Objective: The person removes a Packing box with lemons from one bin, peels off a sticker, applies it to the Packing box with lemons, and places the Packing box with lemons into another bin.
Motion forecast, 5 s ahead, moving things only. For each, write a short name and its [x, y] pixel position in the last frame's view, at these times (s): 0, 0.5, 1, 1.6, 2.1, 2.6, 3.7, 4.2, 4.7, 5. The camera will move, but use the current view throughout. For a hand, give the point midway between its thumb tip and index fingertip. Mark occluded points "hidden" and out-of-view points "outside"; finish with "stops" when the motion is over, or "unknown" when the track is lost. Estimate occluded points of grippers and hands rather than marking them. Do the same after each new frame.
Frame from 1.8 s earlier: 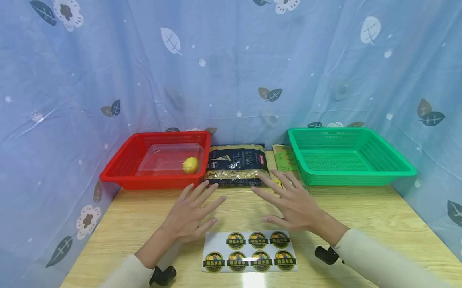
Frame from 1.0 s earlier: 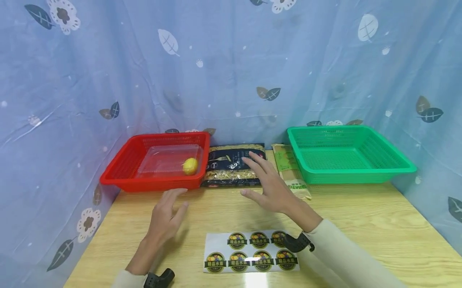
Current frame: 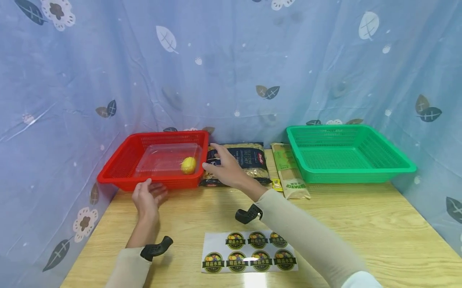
clear plastic box with lemon: [169, 159] [169, 159] [169, 159] [169, 159] [160, 159] [155, 161] [156, 151] [170, 147] [190, 151] [202, 154]
left hand: [150, 182] [138, 180] [129, 181] stops
right hand: [207, 153] [191, 149] [185, 147] [190, 151] [183, 160] [181, 155] [188, 136] [205, 134] [226, 140] [240, 144]

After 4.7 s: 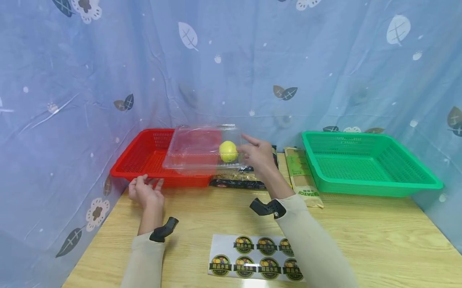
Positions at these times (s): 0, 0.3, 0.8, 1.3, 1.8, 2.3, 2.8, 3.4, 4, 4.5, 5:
clear plastic box with lemon: [204, 149] [216, 153] [238, 165] [249, 179] [251, 190] [251, 199] stops
left hand: [142, 177] [143, 177] [143, 178] [143, 177] [143, 177] [143, 177] [143, 176] [146, 183] [211, 228] [219, 248] [218, 248]
right hand: [240, 140] [255, 146] [275, 160] [287, 174] [289, 186] [289, 195] [291, 197] [281, 199] [245, 247] stops

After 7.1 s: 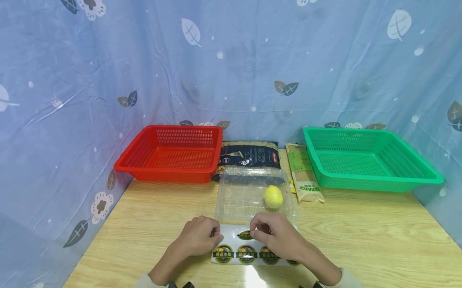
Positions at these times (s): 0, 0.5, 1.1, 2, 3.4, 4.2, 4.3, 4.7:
round black and gold sticker: [246, 235] [252, 221] [255, 207] [257, 195] [255, 184] stops
left hand: [218, 241] [215, 238] [216, 204] [247, 197] [247, 188] stops
right hand: [253, 236] [256, 220] [258, 203] [260, 188] [263, 182] [263, 184] [263, 185] [261, 189]

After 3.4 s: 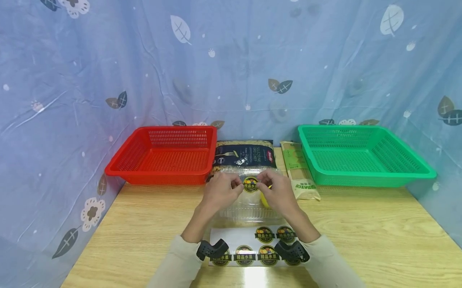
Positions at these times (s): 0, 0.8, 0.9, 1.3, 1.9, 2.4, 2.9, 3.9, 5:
left hand: [243, 189] [243, 191] [243, 191] [241, 192] [242, 193] [229, 180] [220, 184] [218, 190] [219, 188]
right hand: [259, 183] [259, 184] [259, 185] [257, 189] [250, 190] [248, 188] [252, 182] [354, 157] [378, 177]

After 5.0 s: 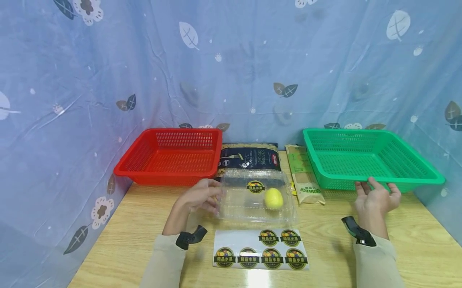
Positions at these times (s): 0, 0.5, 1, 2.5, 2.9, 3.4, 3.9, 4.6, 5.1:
clear plastic box with lemon: [256, 197] [259, 197] [265, 185] [331, 141] [349, 141] [355, 152] [352, 156] stops
round black and gold sticker: [256, 186] [259, 186] [263, 175] [328, 130] [347, 129] [357, 144] [354, 150] [350, 152] [350, 153]
left hand: [224, 190] [225, 189] [228, 180] [299, 141] [319, 142] [338, 152] [339, 156] [326, 159] [311, 156]

